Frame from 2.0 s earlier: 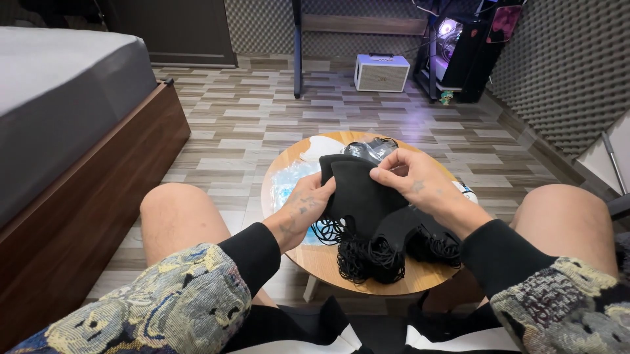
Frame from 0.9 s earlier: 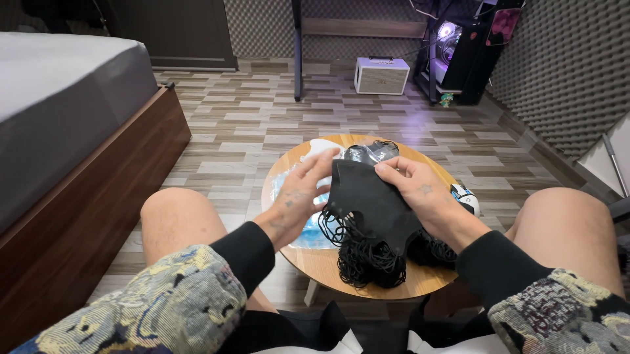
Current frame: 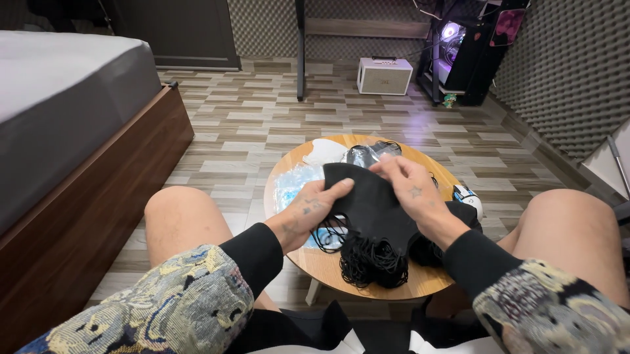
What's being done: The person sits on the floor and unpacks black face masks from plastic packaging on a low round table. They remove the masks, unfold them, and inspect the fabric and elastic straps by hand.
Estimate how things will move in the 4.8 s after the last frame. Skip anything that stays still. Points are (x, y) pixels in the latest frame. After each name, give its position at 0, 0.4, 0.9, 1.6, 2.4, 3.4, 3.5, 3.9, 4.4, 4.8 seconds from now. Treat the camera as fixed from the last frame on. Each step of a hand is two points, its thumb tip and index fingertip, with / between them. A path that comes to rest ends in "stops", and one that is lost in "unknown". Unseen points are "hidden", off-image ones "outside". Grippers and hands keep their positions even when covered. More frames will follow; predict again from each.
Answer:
stack of black face masks: (356, 197) (338, 193) (338, 193) (335, 194) (341, 187) (364, 195) (365, 195) (366, 199) (364, 202) (339, 191)
black face mask: hidden (376, 229) (379, 226) (409, 200) (375, 207) (375, 200) hidden hidden hidden hidden
left hand: (355, 179)/(355, 195) (333, 175)/(333, 188) (329, 176)/(332, 187) (327, 177)/(329, 188) (359, 173)/(362, 193) (350, 154)/(352, 159) (342, 148)/(347, 148) (344, 152)/(352, 155) (364, 180)/(364, 195) (329, 179)/(330, 194)
right hand: (382, 160)/(372, 174) (379, 227)/(387, 208) (389, 219)/(398, 206) (423, 171)/(419, 167) (374, 182)/(378, 175) (384, 169)/(377, 182) (386, 171)/(378, 184) (376, 173)/(369, 187) (374, 166)/(368, 177) (377, 208)/(385, 198)

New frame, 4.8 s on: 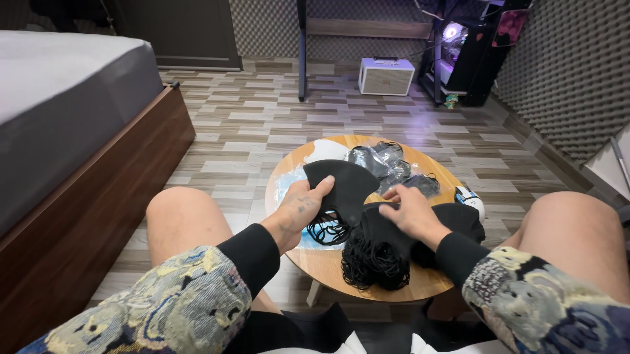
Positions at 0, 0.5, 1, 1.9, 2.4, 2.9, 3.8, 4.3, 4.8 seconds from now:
stack of black face masks: (341, 192) (341, 194) (341, 195) (331, 186) (350, 202) (360, 206) (360, 200) (357, 202) (342, 193)
black face mask: (379, 230) (379, 230) (397, 221) (373, 214) (368, 204) (370, 208) hidden hidden hidden
left hand: (330, 179)/(331, 194) (332, 180)/(335, 195) (334, 182)/(336, 195) (339, 177)/(345, 194) (359, 181)/(364, 201) (345, 152)/(352, 188) (335, 155)/(340, 156) (364, 181)/(360, 199) (342, 176)/(340, 191)
right hand: (379, 209)/(386, 199) (392, 220)/(398, 210) (400, 198)/(398, 194) (370, 188)/(370, 185) (368, 175)/(376, 171) (368, 178)/(374, 172) (371, 179)/(361, 185) (370, 164)/(359, 170) (383, 225)/(392, 206)

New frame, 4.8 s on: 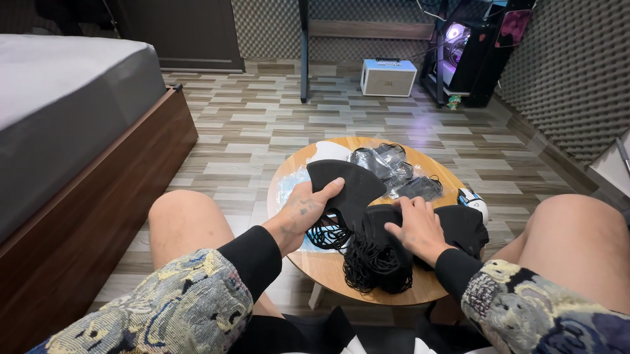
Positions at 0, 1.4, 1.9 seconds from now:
black face mask: (382, 231) (425, 220) (377, 205)
left hand: (346, 177)/(344, 191) (341, 176)/(339, 189) (359, 177)/(361, 196)
right hand: (386, 226)/(396, 207) (417, 191)/(419, 186) (375, 175)/(382, 175)

